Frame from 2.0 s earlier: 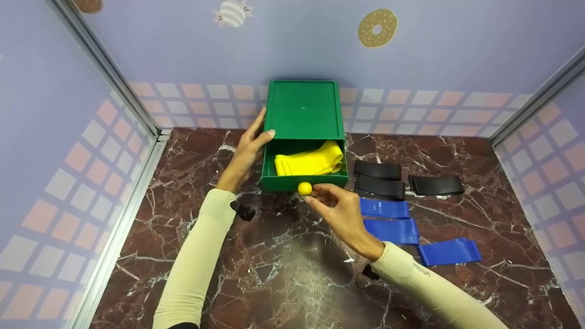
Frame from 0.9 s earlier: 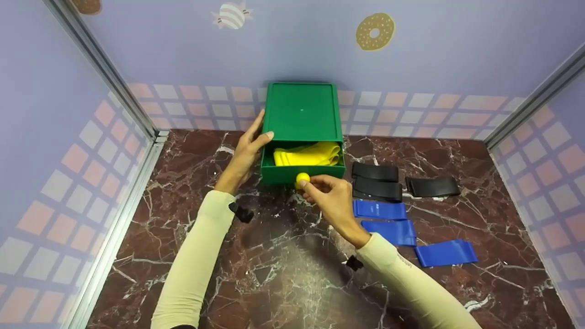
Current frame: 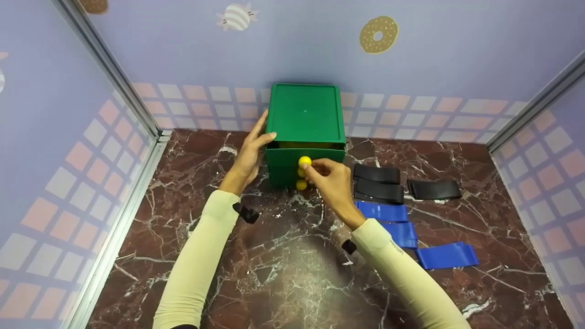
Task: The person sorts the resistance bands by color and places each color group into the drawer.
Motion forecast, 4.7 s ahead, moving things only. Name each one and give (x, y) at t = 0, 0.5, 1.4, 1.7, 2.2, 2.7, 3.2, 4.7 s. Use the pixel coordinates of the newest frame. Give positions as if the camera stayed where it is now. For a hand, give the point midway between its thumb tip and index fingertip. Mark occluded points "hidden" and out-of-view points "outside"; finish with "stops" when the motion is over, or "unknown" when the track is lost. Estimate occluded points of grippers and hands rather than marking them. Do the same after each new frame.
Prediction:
green drawer with yellow knob: (298, 172) (298, 172) (298, 172) (304, 167) (303, 168) (303, 173) (303, 180) (302, 194)
right hand: (302, 162) (301, 155) (304, 175) (300, 172) (299, 169) (299, 178) (298, 188) (297, 216)

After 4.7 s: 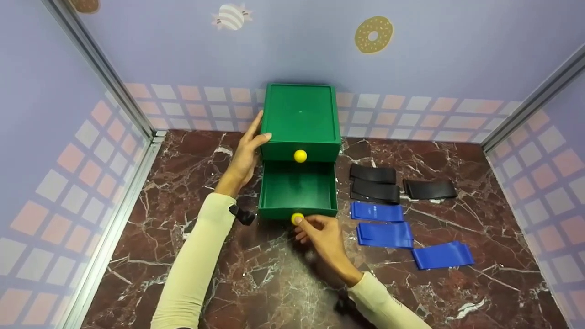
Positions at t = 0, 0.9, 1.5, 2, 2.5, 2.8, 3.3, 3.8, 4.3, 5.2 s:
blue resistance band: (377, 211) (377, 211) (377, 211) (377, 211) (377, 211) (376, 212) (376, 213) (378, 211) (381, 206) (378, 173)
right hand: (293, 217) (316, 226) (359, 215) (384, 206) (397, 204) (396, 207) (395, 211) (396, 205) (396, 195) (392, 161)

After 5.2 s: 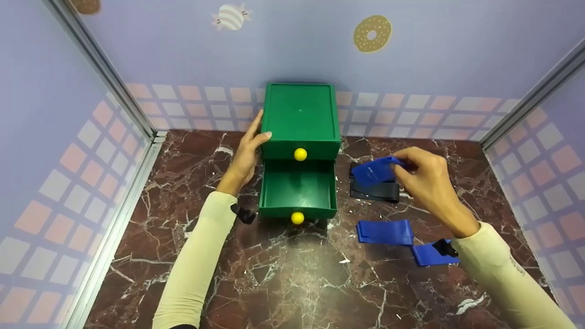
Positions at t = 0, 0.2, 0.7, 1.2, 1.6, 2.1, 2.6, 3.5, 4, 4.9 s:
blue resistance band: (377, 171) (368, 166) (333, 165) (308, 169) (288, 181) (292, 186) (295, 188) stops
right hand: (391, 159) (381, 154) (345, 151) (315, 157) (291, 169) (299, 170) (307, 167) (372, 181) (396, 200) (406, 220)

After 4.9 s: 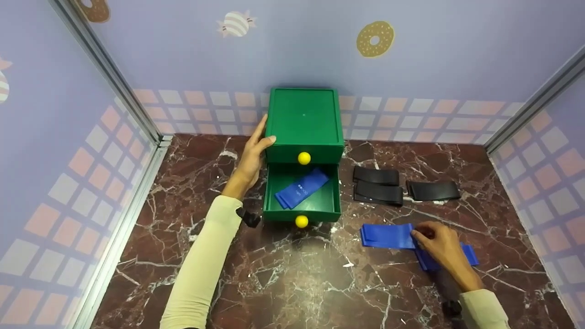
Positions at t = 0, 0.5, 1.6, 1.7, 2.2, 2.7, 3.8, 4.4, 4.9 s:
blue resistance band: (388, 236) (389, 238) (391, 232) (390, 231) (386, 215) (390, 186) (338, 181) (294, 193) (297, 193)
right hand: (410, 224) (408, 228) (406, 221) (404, 218) (399, 200) (398, 176) (345, 169) (300, 182) (307, 180)

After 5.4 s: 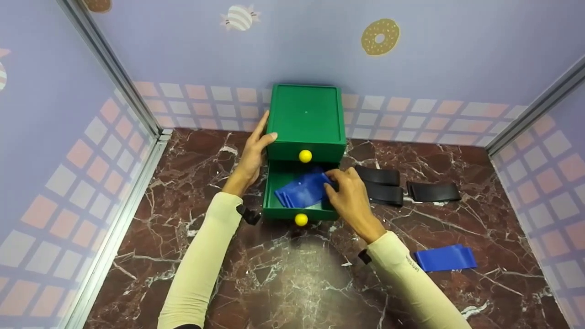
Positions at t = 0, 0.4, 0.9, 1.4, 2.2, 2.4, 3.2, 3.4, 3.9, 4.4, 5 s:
blue resistance band: (446, 258) (446, 258) (446, 258) (446, 258) (446, 258) (446, 258) (446, 259) (443, 257) (440, 259) (429, 240) (411, 200)
right hand: (322, 175) (327, 174) (373, 189) (406, 207) (456, 222) (460, 228) (460, 243) (457, 238) (452, 239) (434, 219) (413, 184)

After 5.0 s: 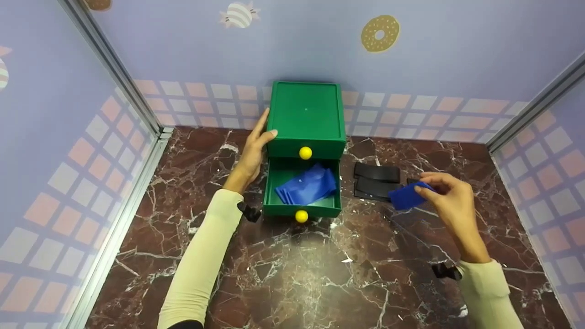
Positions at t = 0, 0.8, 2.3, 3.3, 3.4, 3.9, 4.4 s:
blue resistance band: (410, 195) (359, 167) (300, 182) (310, 179) stops
right hand: (413, 181) (363, 151) (310, 164) (342, 171) (342, 175) (319, 209) (308, 226)

